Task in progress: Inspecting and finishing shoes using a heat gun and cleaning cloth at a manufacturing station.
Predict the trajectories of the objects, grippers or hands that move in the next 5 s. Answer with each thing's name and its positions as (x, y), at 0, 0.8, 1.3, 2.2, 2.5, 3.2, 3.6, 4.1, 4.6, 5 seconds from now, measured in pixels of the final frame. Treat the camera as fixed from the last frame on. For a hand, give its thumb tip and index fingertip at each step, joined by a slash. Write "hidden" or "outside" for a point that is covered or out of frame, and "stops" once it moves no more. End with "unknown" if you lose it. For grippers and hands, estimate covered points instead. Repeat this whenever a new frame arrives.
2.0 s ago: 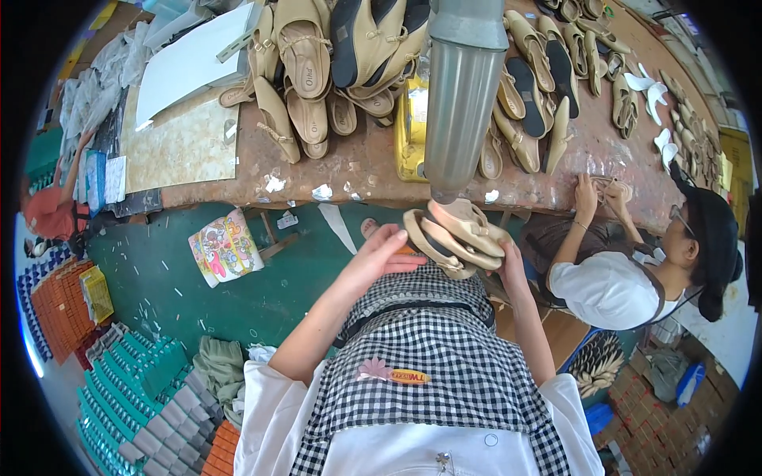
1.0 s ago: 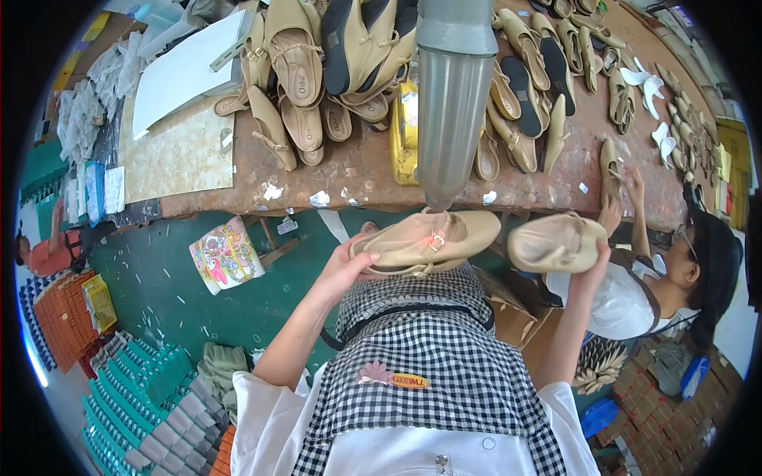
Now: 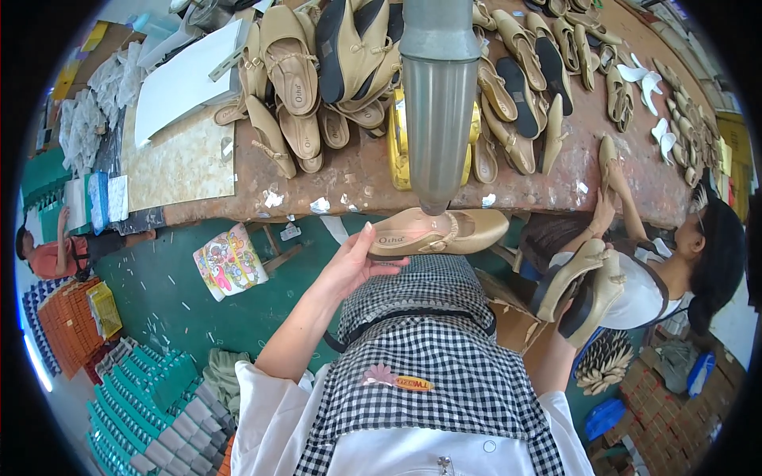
beige mule shoe: (592, 297) (264, 51) (311, 35) stops
beige mule shoe: (568, 277) (241, 83) (290, 24) hidden hidden hidden hidden hidden hidden hidden
beige mule shoe: (436, 232) (319, 91) (265, 35) (265, 35) (265, 35) (265, 35) hidden hidden hidden hidden
beige mule shoe: (486, 155) (486, 155) (486, 155) (486, 155) (479, 143) (488, 241) (418, 249) (465, 263) (419, 240) (425, 238)
beige mule shoe: hidden hidden (491, 57) (473, 223) (453, 248) (467, 211) (398, 232) (459, 238) (401, 260) (413, 264)
beige mule shoe: hidden hidden (479, 74) hidden hidden (443, 233) (380, 224) (425, 236) (349, 252) (389, 275)
left hand: (365, 221)/(391, 229) (268, 120)/(253, 99) (280, 102)/(251, 85) (461, 262)/(464, 247) (439, 284)/(443, 264) (445, 287)/(442, 244) (377, 279)/(360, 230) (408, 290)/(390, 236) (343, 237)/(355, 228) (331, 251)/(343, 238)
right hand: (604, 256)/(600, 245) (481, 252)/(475, 241) (501, 106)/(521, 84) (534, 160)/(546, 153) (488, 167)/(497, 166) (512, 263)/(509, 248) (486, 208)/(466, 204) (527, 236)/(509, 227) (486, 222)/(469, 223) (496, 228)/(475, 232)

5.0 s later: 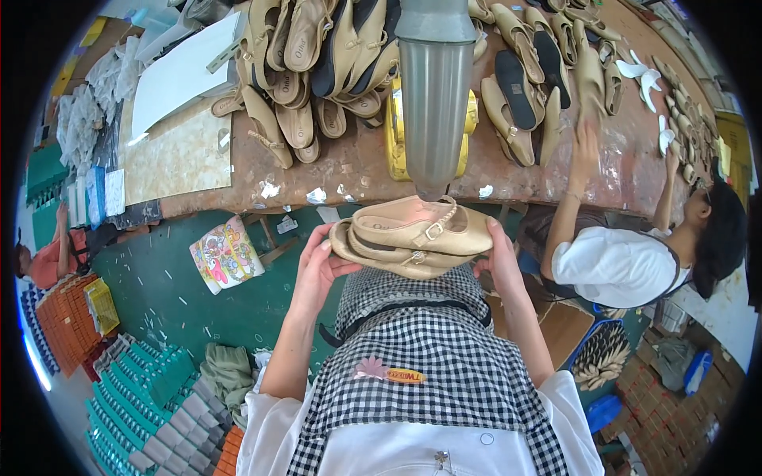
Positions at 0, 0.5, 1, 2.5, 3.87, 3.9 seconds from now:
beige mule shoe: (423, 226) (471, 230) (425, 254) (577, 282) (360, 271) (348, 266)
beige mule shoe: (411, 252) (452, 243) hidden (546, 256) hidden hidden
beige mule shoe: (387, 263) (430, 245) hidden (419, 225) hidden hidden
left hand: (329, 239)/(340, 226) (400, 221)/(397, 212) (384, 286)/(387, 249) (336, 210)/(374, 217) (333, 309)/(353, 267) (314, 303)/(334, 260)
right hand: (494, 218)/(473, 222) (509, 241)/(488, 239) (486, 216)/(472, 217) (588, 245)/(581, 231) (433, 222)/(421, 202) (440, 228)/(430, 209)

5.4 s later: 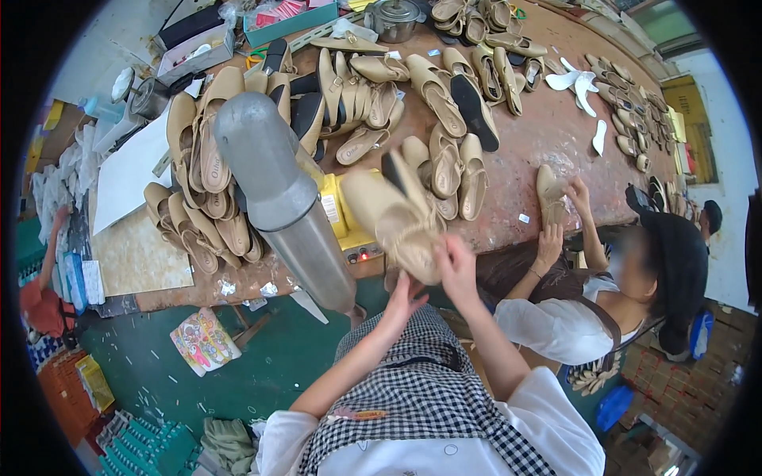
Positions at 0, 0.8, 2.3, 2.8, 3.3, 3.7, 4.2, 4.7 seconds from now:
beige mule shoe: (393, 223) (426, 271) (370, 329) (365, 321) (371, 290) (418, 295) (377, 312) (430, 292)
beige mule shoe: (411, 190) (401, 263) (348, 319) (359, 313) (370, 309) (404, 314) (376, 335) (413, 303)
beige mule shoe: hidden hidden (332, 312) (343, 316) (352, 320) (380, 327) (334, 341) (388, 308)
left hand: (414, 281)/(417, 270) (402, 319)/(396, 294) (333, 356)/(307, 309) (304, 325)/(314, 315) (304, 320)/(317, 310) (348, 337)/(349, 319) (344, 352)/(331, 322) (376, 325)/(355, 304)
right hand: (438, 245)/(436, 239) (461, 191)/(459, 201) (432, 265)/(410, 275) (418, 295)/(409, 281) (420, 278)/(410, 280) (452, 295)/(437, 289) (434, 283)/(424, 276) (447, 303)/(431, 294)

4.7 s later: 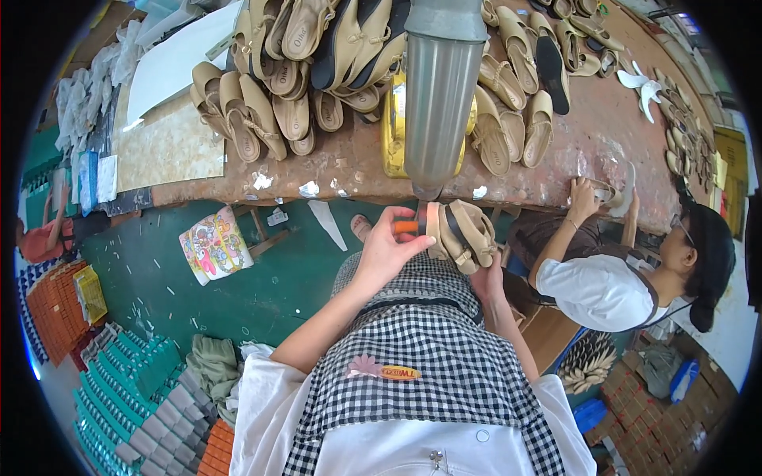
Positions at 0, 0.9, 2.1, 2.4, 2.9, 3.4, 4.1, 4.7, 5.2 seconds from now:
beige mule shoe: (475, 231) (496, 216) (563, 301) (474, 332) (462, 394) (401, 309) (189, 145) (198, 137) (203, 121)
beige mule shoe: (456, 238) (400, 233) (534, 284) (438, 309) (451, 360) (369, 274) (170, 154) (158, 134) (158, 134)
beige mule shoe: (436, 233) (362, 256) (412, 240) (331, 269) (430, 239) (298, 195) (158, 145) (164, 158) (150, 144)
left hand: (430, 240)/(409, 216) (364, 253)/(367, 235) (331, 237)/(364, 237) (292, 272)/(312, 262) (390, 220)/(410, 225) (255, 211)/(280, 191) (148, 181)/(152, 168) (159, 178)/(164, 180) (154, 160)/(156, 152)
right hand: (491, 245)/(476, 234) (554, 211)/(539, 201) (573, 249)/(567, 233) (515, 278)/(504, 266) (501, 363)/(511, 338) (457, 270)/(444, 255) (188, 90)/(184, 101) (192, 110)/(196, 100) (206, 139)/(211, 123)

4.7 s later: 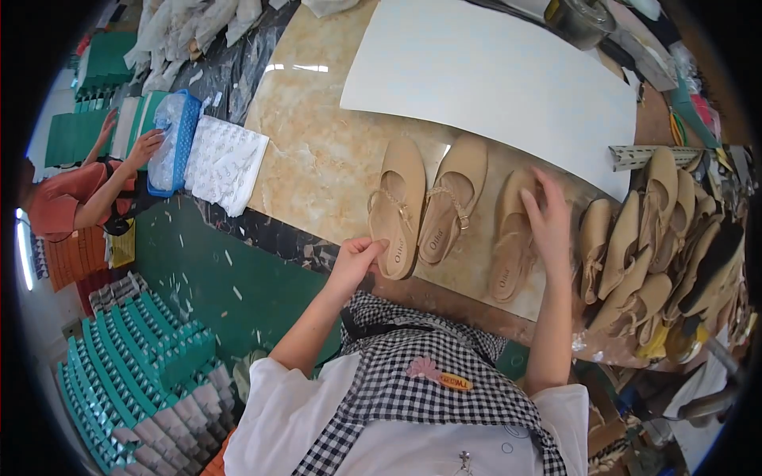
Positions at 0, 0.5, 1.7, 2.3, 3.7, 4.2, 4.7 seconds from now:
beige mule shoe: (513, 236) (512, 205) (512, 237) (512, 237) (509, 221) (524, 213) (512, 235)
beige mule shoe: (398, 207) (402, 188) (426, 198) stops
white tissue paper sheet: hidden hidden (507, 73) (508, 73) (504, 229) (516, 216) (519, 217)
white tissue paper sheet: hidden hidden hidden hidden (517, 86) (517, 86) (551, 248)
left hand: (383, 242)/(390, 248) (391, 212)/(387, 192) (490, 58)/(485, 30) (470, 23)/(472, 10) (483, 308)/(498, 272) (500, 277)/(511, 240) (524, 305)/(526, 298)
right hand: (534, 197)/(538, 180) (523, 248)/(542, 230) (540, 279)/(552, 256) (542, 271)/(549, 251) (504, 242)/(517, 213) (525, 222)/(546, 197) (569, 266)/(562, 240)

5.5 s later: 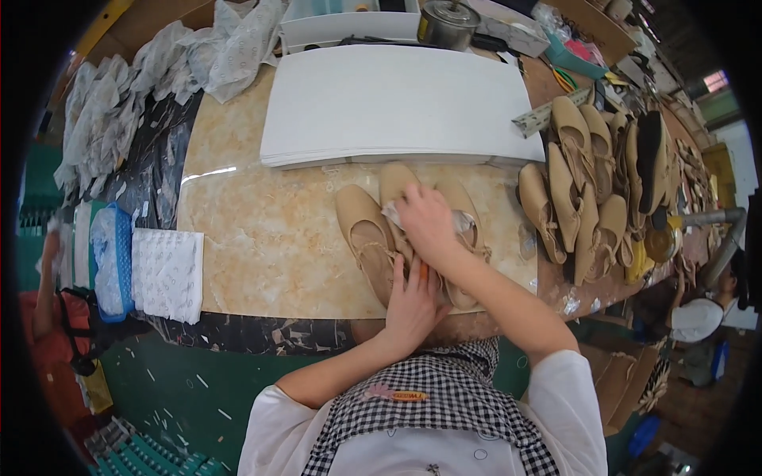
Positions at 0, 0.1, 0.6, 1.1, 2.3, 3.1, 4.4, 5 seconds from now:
beige mule shoe: (564, 196) (564, 196) (564, 196) (564, 196) (564, 196) hidden (399, 251) (325, 268)
beige mule shoe: (541, 212) (541, 212) (541, 212) (541, 212) (541, 212) (541, 212) (493, 222) (494, 224)
beige mule shoe: (402, 208) (397, 208) (399, 205) (398, 193) (398, 193) (194, 160) (201, 162) (201, 162)
beige mule shoe: (366, 240) (366, 240) (366, 240) (366, 240) (365, 238) hidden (163, 218) (163, 218)
white tissue paper sheet: (393, 213) (392, 214) (401, 205) hidden (190, 151) stops
white tissue paper sheet: (399, 104) (399, 104) (399, 104) (460, 197) (364, 227) hidden hidden hidden
left hand: (446, 308)/(433, 268) (442, 306)/(427, 266) (442, 291)/(425, 253) (474, 238)/(469, 231) (426, 310)/(399, 269) (192, 168)/(178, 146) (360, 284)/(338, 247) (307, 281)/(300, 245)
right hand: (410, 226)/(409, 205) (405, 231)/(407, 203) (413, 203)/(416, 168) (514, 234)/(505, 210) (366, 225)/(370, 196) (405, 218)/(403, 183) (472, 251)/(490, 232) (491, 255)/(491, 240)

